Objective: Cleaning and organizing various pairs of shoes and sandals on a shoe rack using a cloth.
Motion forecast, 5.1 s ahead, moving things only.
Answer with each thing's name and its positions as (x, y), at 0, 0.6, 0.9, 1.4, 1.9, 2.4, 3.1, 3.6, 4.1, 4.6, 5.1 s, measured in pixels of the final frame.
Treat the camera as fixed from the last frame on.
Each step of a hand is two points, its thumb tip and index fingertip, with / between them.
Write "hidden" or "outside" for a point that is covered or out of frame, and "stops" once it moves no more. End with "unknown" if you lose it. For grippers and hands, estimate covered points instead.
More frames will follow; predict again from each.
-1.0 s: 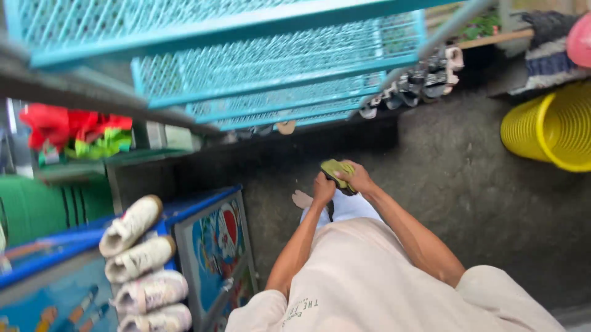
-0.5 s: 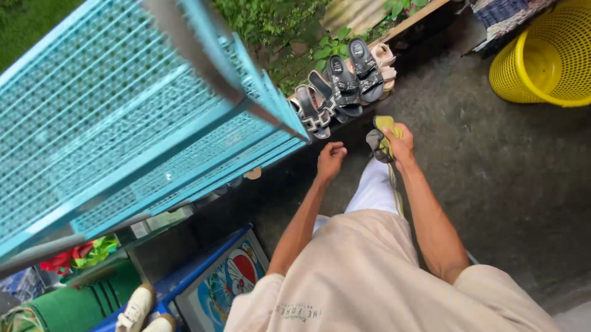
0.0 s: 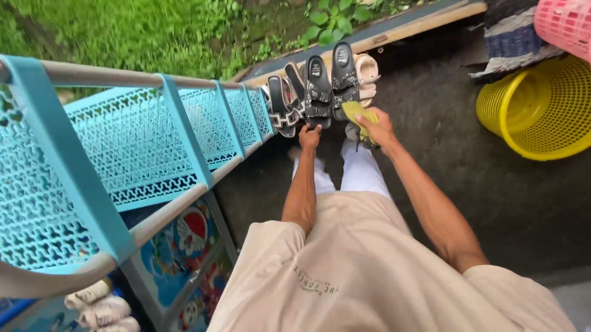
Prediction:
yellow-green cloth: (361, 120) (364, 97) (372, 80) (405, 65) (410, 59) (379, 19) outside (400, 33) (397, 21) (395, 14) (410, 64)
black sandal with patterned straps: (318, 90) (325, 94) (332, 91) (366, 57) (369, 35) (361, 71) (356, 63) (350, 75) (345, 77) (352, 91) (359, 54)
left hand: (320, 126)/(311, 125) (326, 119)/(322, 119) (330, 118)/(324, 115) (362, 80)/(360, 89) (362, 42)/(373, 38) (369, 55)/(374, 47) (362, 65)/(366, 55) (383, 76)/(373, 67) (366, 71)/(360, 66) (367, 80)/(361, 76) (358, 67)/(367, 57)
right hand: (357, 119)/(359, 118) (367, 83)/(363, 88) (366, 76)/(358, 66) (395, 50)/(394, 50) (403, 41)/(397, 44) (403, 14)/outside outside (399, 57)/(388, 54) (396, 49)/(391, 35) (404, 33)/(397, 24) (396, 23)/(384, 29)

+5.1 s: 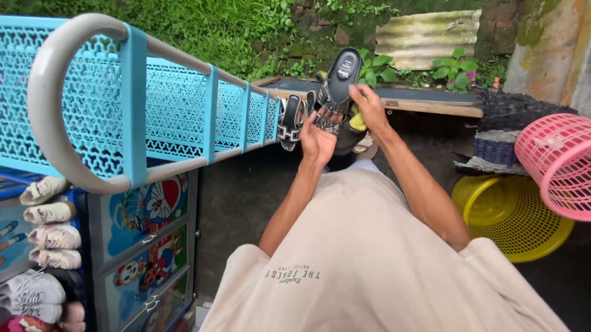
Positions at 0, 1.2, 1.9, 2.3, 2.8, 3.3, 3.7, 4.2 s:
yellow-green cloth: (357, 120) (370, 92) (389, 83) (394, 70) (311, 102) (341, 86) (377, 80) (352, 27)
black sandal with patterned straps: (336, 90) (326, 109) (319, 115) (333, 108) (321, 116) (330, 107) (338, 85) (330, 71)
left hand: (312, 110)/(324, 103) (335, 95)/(336, 109) (324, 108)/(325, 98) (341, 115)/(345, 105) (335, 127)/(342, 121) (309, 103)/(331, 95) (321, 101)/(324, 81) (323, 81)/(348, 73)
right hand: (353, 85)/(347, 84) (360, 128)/(353, 116) (394, 99)/(386, 91) (402, 91)/(399, 71) (337, 111)/(324, 101) (358, 113)/(347, 92) (374, 102)/(372, 91) (333, 85)/(347, 54)

